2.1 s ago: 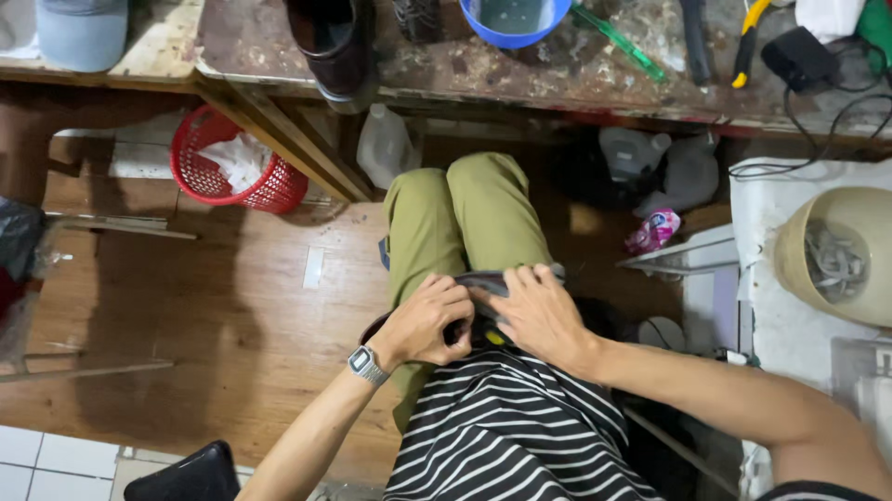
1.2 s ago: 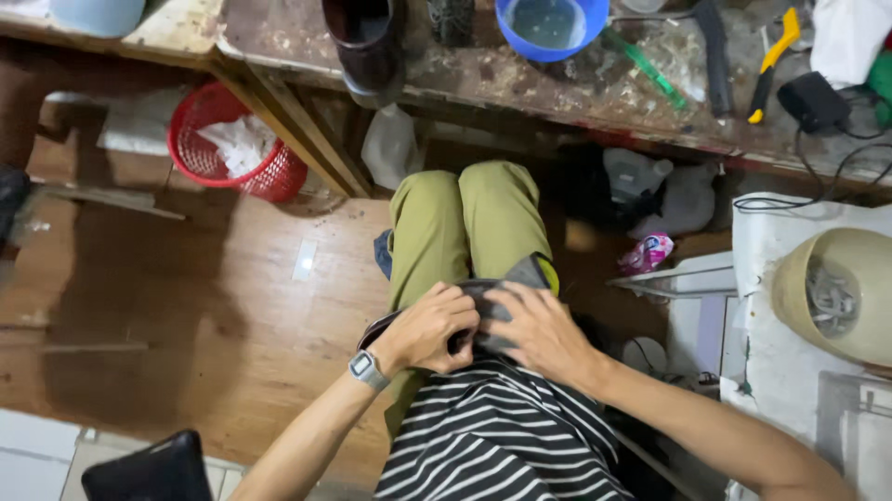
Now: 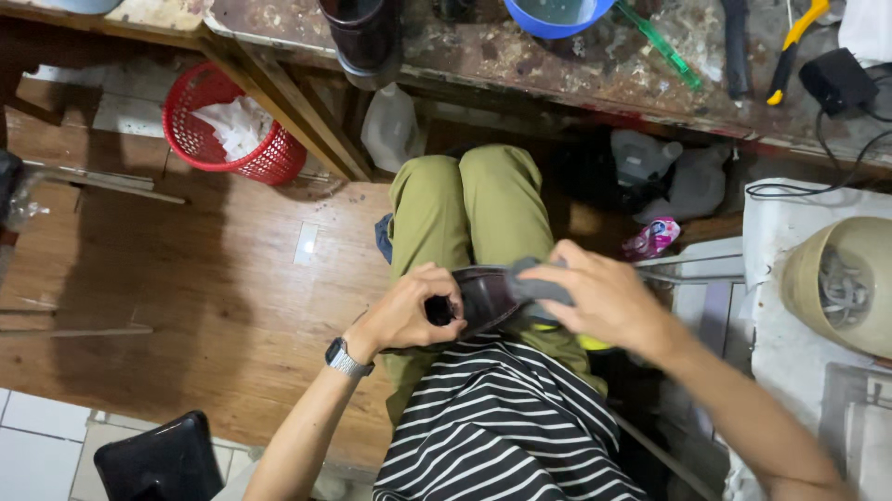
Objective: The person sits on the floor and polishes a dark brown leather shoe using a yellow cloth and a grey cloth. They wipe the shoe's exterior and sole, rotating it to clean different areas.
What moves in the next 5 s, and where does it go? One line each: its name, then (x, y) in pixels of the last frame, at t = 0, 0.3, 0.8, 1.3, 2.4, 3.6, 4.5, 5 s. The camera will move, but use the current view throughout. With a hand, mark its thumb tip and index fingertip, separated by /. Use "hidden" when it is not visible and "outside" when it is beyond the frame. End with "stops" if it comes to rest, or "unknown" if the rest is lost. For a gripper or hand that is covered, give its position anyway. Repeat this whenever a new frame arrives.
dark brown leather loafer: (471, 301) (467, 303) (455, 311) (462, 317) (447, 293) (445, 265) (463, 254) (477, 245)
grey and yellow cloth: (546, 299) (498, 306) (504, 295) (516, 298) (598, 307) (500, 291) (574, 327) (561, 333)
left hand: (464, 335)/(457, 322) (466, 345)/(459, 333) (467, 328)/(471, 306) (457, 326)/(460, 299) (396, 329)/(373, 292) (425, 288)/(388, 285) (411, 261)/(395, 255) (416, 263)/(404, 246)
right hand: (546, 315)/(527, 289) (511, 346)/(480, 325) (503, 345)/(489, 326) (534, 331)/(510, 312) (637, 290)/(612, 236) (527, 325)/(491, 303) (582, 349)/(558, 310) (566, 349)/(539, 310)

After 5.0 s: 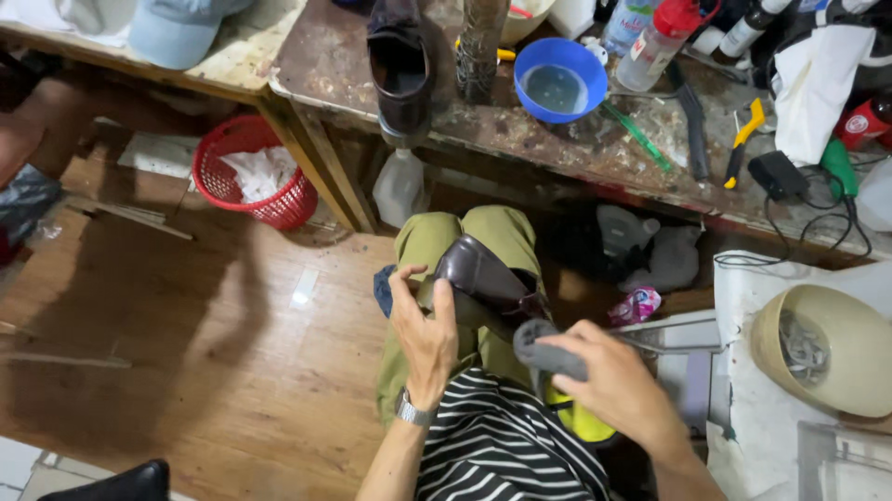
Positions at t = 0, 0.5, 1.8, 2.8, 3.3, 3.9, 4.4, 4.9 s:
dark brown leather loafer: (491, 281) (508, 293) (499, 355) (468, 346) (471, 313) (456, 292) (455, 277) (461, 294)
grey and yellow cloth: (557, 373) (564, 406) (570, 310) (495, 308) (572, 279) (553, 304) (515, 309) (679, 301)
left hand: (439, 291)/(427, 278) (443, 287)/(431, 273) (464, 258)/(491, 268) (405, 255)/(431, 255) (399, 260)/(430, 257) (383, 264)/(415, 249) (386, 245)/(415, 234) (382, 224)/(399, 227)
right hand: (562, 388)/(538, 351) (576, 423)/(532, 386) (597, 322)/(580, 270) (501, 400)/(503, 307) (567, 299)/(565, 307) (575, 370)/(566, 298) (514, 376)/(507, 319) (631, 338)/(626, 303)

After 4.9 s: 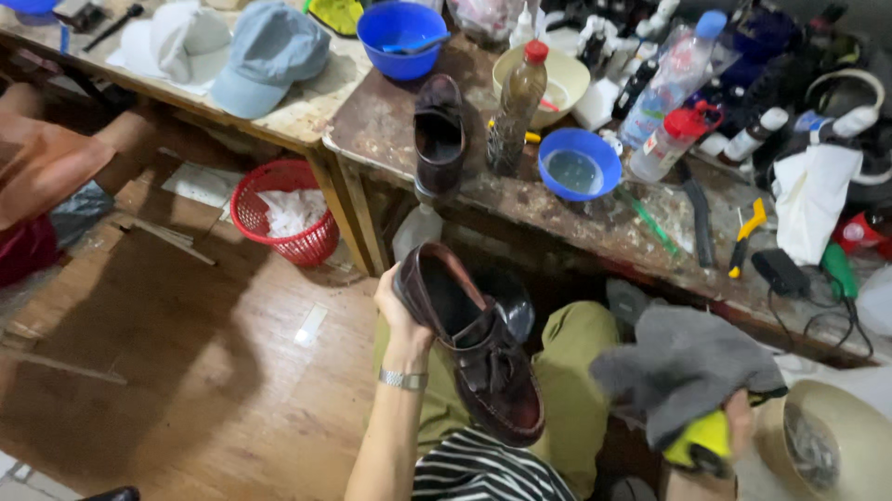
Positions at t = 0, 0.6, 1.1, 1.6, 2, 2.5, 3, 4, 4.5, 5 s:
dark brown leather loafer: (471, 345) (481, 386) (441, 365) (472, 327) (490, 317) (479, 336) (463, 351) (447, 348) (436, 304) (429, 282)
grey and yellow cloth: (683, 379) (585, 327) (521, 422) (634, 410) (594, 383) (581, 408) (573, 421) (553, 422) (556, 345) (477, 335)
left hand: (405, 271)/(420, 275) (442, 282)/(453, 285) (404, 277)/(429, 264) (381, 277)/(398, 264) (386, 294)/(417, 274) (381, 313)/(422, 286) (358, 332)/(390, 298) (336, 328)/(381, 280) (346, 300)/(353, 290) (385, 285)/(359, 284)
right hand: (634, 411)/(630, 374) (600, 347)/(606, 331) (539, 436)/(529, 436) (543, 497)/(551, 472) (577, 412)/(589, 400) (579, 443)/(586, 377) (568, 413)/(581, 354) (517, 481)/(555, 379) (546, 349)/(566, 345) (521, 367)/(510, 343)

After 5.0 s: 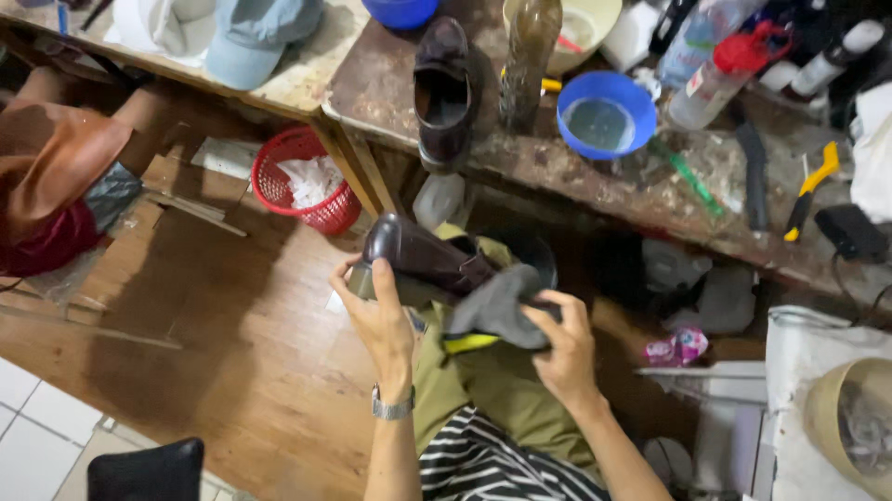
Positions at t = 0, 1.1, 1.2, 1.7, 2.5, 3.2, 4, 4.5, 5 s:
dark brown leather loafer: (435, 264) (434, 266) (429, 261) (439, 263) (466, 303) (492, 376) (477, 365) (500, 327) (501, 324)
grey and yellow cloth: (495, 313) (508, 315) (499, 312) (512, 316) (578, 359) (534, 345) (648, 342) (702, 316) (587, 268)
left hand: (386, 271)/(362, 269) (387, 277)/(365, 275) (382, 272)/(362, 270) (396, 276)/(374, 268) (395, 278)/(390, 259) (495, 318)/(485, 298) (426, 348)/(452, 308) (437, 341)/(463, 285) (476, 290)/(479, 260)
right hand: (542, 345)/(529, 321) (513, 336)/(527, 310) (510, 331)/(513, 305) (519, 326)/(527, 304) (594, 371)/(584, 357) (571, 373)/(548, 369) (673, 324)/(665, 309) (780, 321)/(742, 290) (579, 330)/(623, 286)

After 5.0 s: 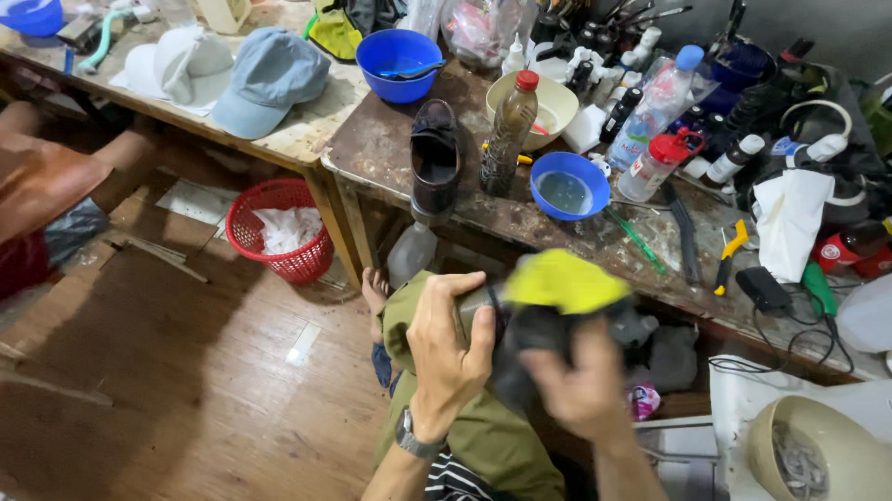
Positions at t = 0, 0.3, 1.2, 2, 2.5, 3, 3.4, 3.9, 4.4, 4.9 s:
dark brown leather loafer: (499, 341) (492, 295) (499, 315) (494, 320) (494, 311) (493, 305) (516, 314) (528, 315) (524, 317) (510, 312)
grey and yellow cloth: (560, 306) (540, 346) (692, 326) (626, 340) (605, 348) (601, 361) (583, 379) (606, 345) (649, 372) (557, 420)
left hand: (480, 309)/(479, 287) (457, 301)/(461, 281) (457, 271)/(481, 266) (453, 275)/(479, 269) (454, 271)/(478, 264) (456, 269)/(481, 262) (474, 272)/(497, 265) (482, 272)/(498, 269) (484, 278)/(500, 274) (465, 272)/(487, 268)
right hand: (553, 363)/(591, 322) (529, 377)/(522, 354) (709, 332)/(755, 304) (623, 345)/(627, 296) (649, 355)/(653, 349) (638, 373)/(641, 370) (640, 343)/(633, 333) (643, 325)/(634, 319) (680, 325)/(667, 323) (584, 382)/(596, 334)

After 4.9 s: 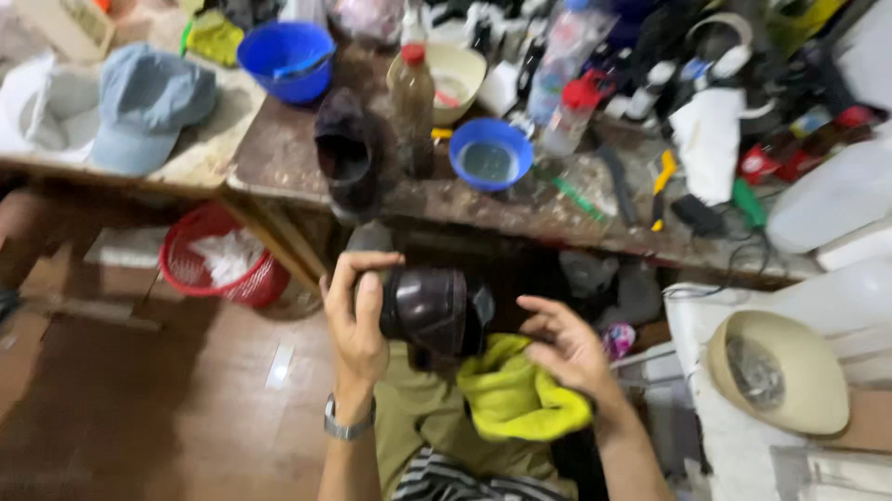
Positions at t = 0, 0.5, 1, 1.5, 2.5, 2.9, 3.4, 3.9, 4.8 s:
dark brown leather loafer: (429, 310) (443, 311) (451, 293) (444, 298) (399, 301) (422, 294) (420, 301) (428, 266) (480, 342)
grey and yellow cloth: (519, 392) (585, 335) (515, 307) (503, 317) (539, 351) (601, 316) (469, 258) (483, 286) (558, 312)
left hand: (368, 283)/(397, 268) (391, 282)/(412, 266) (425, 272)/(437, 259) (420, 279)/(436, 271) (337, 261)/(362, 253) (363, 256)/(381, 247) (389, 255)/(404, 249) (394, 236)/(412, 233) (478, 293)/(486, 290)
right hand: (536, 349)/(540, 296) (642, 299)/(642, 285) (508, 337)/(509, 341) (517, 342)/(517, 334) (565, 368)/(562, 345) (656, 300)/(618, 251) (468, 300)/(468, 275) (473, 336)/(463, 314) (571, 312)/(548, 277)

